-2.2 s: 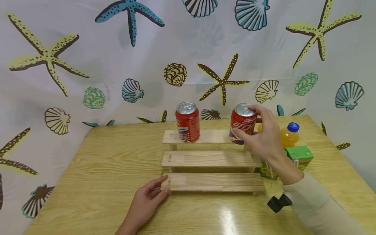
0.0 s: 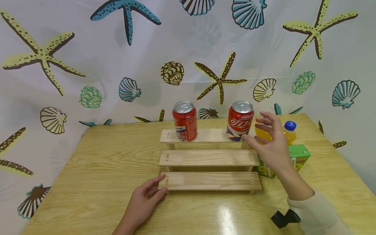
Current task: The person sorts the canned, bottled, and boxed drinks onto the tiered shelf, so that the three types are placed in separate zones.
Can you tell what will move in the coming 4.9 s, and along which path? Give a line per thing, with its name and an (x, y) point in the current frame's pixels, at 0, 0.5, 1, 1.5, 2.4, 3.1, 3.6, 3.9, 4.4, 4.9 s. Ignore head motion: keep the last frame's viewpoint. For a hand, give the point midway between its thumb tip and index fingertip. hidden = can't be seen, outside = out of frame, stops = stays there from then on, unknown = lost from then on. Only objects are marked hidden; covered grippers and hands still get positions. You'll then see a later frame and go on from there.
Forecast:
right hand: (236, 123) (241, 129) (244, 131) (250, 131) (263, 139) (276, 140) (280, 140) (280, 142) (278, 145) (277, 147)

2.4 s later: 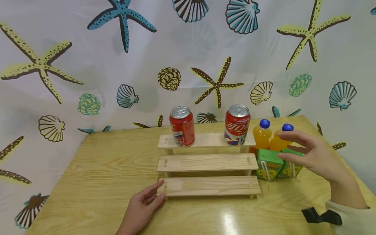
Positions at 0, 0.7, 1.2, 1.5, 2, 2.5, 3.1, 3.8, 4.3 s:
right hand: (260, 142) (274, 142) (278, 143) (278, 145) (276, 147) (276, 150) (273, 153) (276, 154) (277, 153)

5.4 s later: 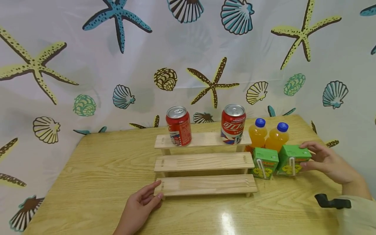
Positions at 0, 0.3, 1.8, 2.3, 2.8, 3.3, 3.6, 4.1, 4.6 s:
green drink carton with straw: (293, 161) (295, 160) (301, 160) (298, 161) (295, 161) (292, 160) (286, 160) (278, 160) (264, 163)
right hand: (279, 151) (281, 150) (288, 149) (285, 150) (283, 150) (280, 151) (275, 151) (268, 151) (255, 154)

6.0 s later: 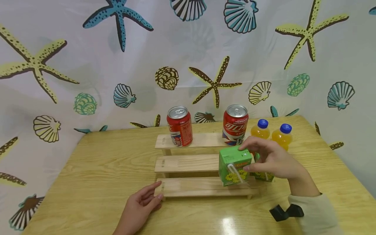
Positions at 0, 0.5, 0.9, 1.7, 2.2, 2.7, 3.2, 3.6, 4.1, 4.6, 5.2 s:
green drink carton with straw: (234, 166) (223, 165) (213, 162) (197, 157) (189, 156) (186, 154) stops
right hand: (228, 155) (215, 154) (206, 152) (192, 149) (184, 148) (180, 146) (179, 144) (180, 143) (186, 142) (192, 146) (199, 145)

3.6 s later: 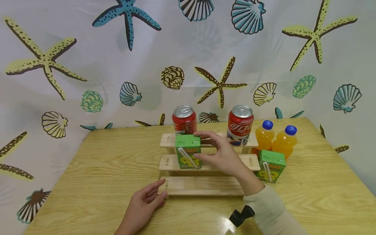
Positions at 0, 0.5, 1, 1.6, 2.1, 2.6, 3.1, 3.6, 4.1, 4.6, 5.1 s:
right hand: (185, 142) (191, 141) (197, 145) (204, 144) (218, 144) (226, 144) (233, 143) (243, 143) (252, 145) (256, 148) (258, 151)

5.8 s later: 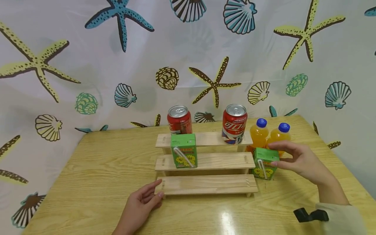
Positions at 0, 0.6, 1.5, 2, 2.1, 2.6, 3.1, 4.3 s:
green drink carton with straw: (266, 164) (265, 164) (265, 164) (266, 164) (266, 164) (268, 164) (270, 159) (272, 153)
right hand: (253, 151) (251, 154) (249, 157) (249, 157) (249, 157) (253, 155) (257, 152) (259, 145)

